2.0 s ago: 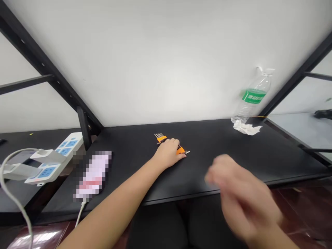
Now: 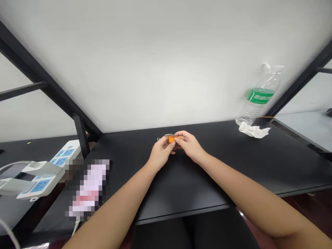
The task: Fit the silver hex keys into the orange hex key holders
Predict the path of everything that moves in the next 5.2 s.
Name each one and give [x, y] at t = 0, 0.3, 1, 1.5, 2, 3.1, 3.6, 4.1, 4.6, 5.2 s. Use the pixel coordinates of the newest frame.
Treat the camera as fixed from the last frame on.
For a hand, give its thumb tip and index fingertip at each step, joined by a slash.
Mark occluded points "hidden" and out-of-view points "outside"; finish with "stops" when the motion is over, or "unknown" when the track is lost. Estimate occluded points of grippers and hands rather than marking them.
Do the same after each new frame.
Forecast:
orange hex key holder: [172, 139] [173, 142] [172, 143] [171, 142] [175, 145] [170, 143] [175, 145] [170, 144] [172, 144] [168, 143]
largest silver hex key: hidden hidden hidden hidden [170, 144] [184, 143] [183, 143] [183, 144] hidden hidden
silver hex key: hidden hidden hidden hidden hidden hidden hidden hidden [176, 143] [183, 144]
right hand: [174, 139]/[173, 138] [175, 141]/[175, 142] [173, 148]/[176, 150] [173, 147]/[176, 150] [178, 131]/[177, 142] [191, 143]/[189, 143] [181, 147]/[179, 144] [188, 145]/[185, 141] [179, 146]/[177, 144] [188, 146]/[185, 143]

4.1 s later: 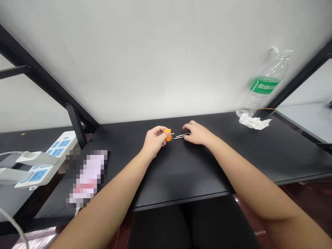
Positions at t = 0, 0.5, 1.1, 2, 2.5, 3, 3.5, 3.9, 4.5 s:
silver hex key: hidden [174, 134] [181, 135] hidden hidden hidden hidden hidden hidden
silver hex key: hidden hidden hidden [174, 136] [178, 138] [180, 139] hidden hidden hidden
silver hex key: hidden hidden hidden hidden hidden hidden [173, 137] [176, 135] [180, 136]
right hand: [186, 136]/[184, 132] [178, 137]/[175, 135] [186, 137]/[184, 134] [175, 140]/[174, 136] [185, 139]/[184, 138] [186, 138]/[182, 136] [176, 138]/[174, 137] [183, 138]/[181, 135] [186, 138]/[182, 137]

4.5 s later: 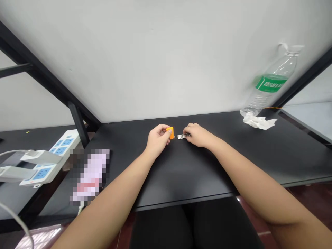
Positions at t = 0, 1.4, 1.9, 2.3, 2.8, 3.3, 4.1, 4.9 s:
smallest silver hex key: hidden hidden hidden hidden [172, 138] [175, 139] [180, 138] [181, 138]
right hand: [188, 137]/[185, 136] [190, 137]/[185, 136] [178, 139]/[177, 137] [179, 140]/[178, 137] [188, 140]/[187, 139] [188, 138]/[182, 136] stops

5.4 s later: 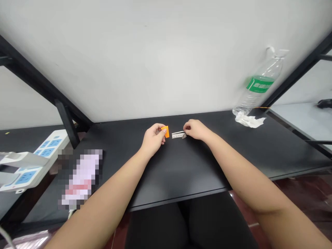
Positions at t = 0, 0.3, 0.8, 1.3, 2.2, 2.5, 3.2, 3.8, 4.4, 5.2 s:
orange hex key holder: [166, 131] [165, 131] [163, 130] [172, 136] [170, 134] [168, 131] [168, 132] [172, 136] [170, 135] [168, 132]
largest silver hex key: [179, 132] [186, 128] [172, 124] [169, 130] [167, 129] [165, 127] [165, 126] [166, 128] [168, 129] [165, 126]
silver hex key: hidden hidden hidden hidden [187, 130] [177, 126] [175, 127] [171, 132] hidden hidden
silver hex key: hidden hidden hidden hidden hidden hidden hidden hidden [179, 135] [174, 128]
left hand: [169, 129]/[166, 129] [167, 128]/[165, 129] [165, 126]/[163, 129] [174, 132]/[170, 134] [173, 132]/[171, 130] [171, 129]/[169, 128] [170, 129]/[168, 129] [174, 135]/[172, 134] [173, 132]/[170, 133] [170, 128]/[167, 128]
right hand: [188, 130]/[185, 131] [194, 130]/[190, 127] [182, 124]/[177, 126] [177, 131]/[170, 130] [194, 131]/[190, 129] [184, 126]/[181, 127] [183, 125]/[178, 128] [176, 134]/[174, 136] [186, 132]/[185, 134] [181, 127]/[177, 129]

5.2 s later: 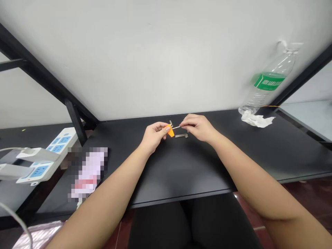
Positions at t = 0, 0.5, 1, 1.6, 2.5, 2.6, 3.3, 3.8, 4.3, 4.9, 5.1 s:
largest silver hex key: [168, 125] [173, 130] [173, 129] [171, 128] [169, 125] [171, 127] [172, 127] [172, 127] [170, 127] [169, 124] [168, 123]
silver hex key: hidden hidden [184, 134] [189, 132] [178, 130] [179, 132] [176, 133] hidden hidden hidden hidden
silver hex key: hidden hidden hidden hidden hidden hidden hidden [182, 135] [182, 136] [179, 130] [177, 130]
left hand: [173, 128]/[171, 128] [178, 133]/[176, 133] [178, 132]/[176, 132] [176, 130]/[174, 130] [173, 128]/[171, 128] [175, 130]/[173, 129] [175, 130]/[173, 130] [176, 130]/[173, 130] [175, 129]/[173, 129] [173, 130]/[171, 126] [171, 128]/[169, 124]
right hand: [184, 126]/[180, 129] [182, 135]/[181, 133] [189, 132]/[188, 132] [194, 134]/[192, 133] [186, 129]/[182, 132] [184, 131]/[180, 134] [179, 134]/[180, 136] [188, 131]/[187, 132] [189, 134]/[188, 135] [188, 130]/[184, 132] [185, 129]/[181, 133]

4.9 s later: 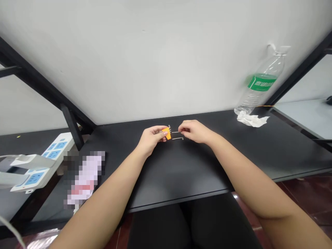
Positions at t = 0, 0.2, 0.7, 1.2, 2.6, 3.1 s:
thin silver hex key: [178, 138] [178, 138] [178, 138] [178, 138] [178, 139] [187, 136]
right hand: [184, 132]/[181, 134] [181, 132]/[178, 135] [182, 130]/[178, 134] [182, 131]/[176, 135] [185, 136]/[184, 138] [193, 141]/[192, 140]

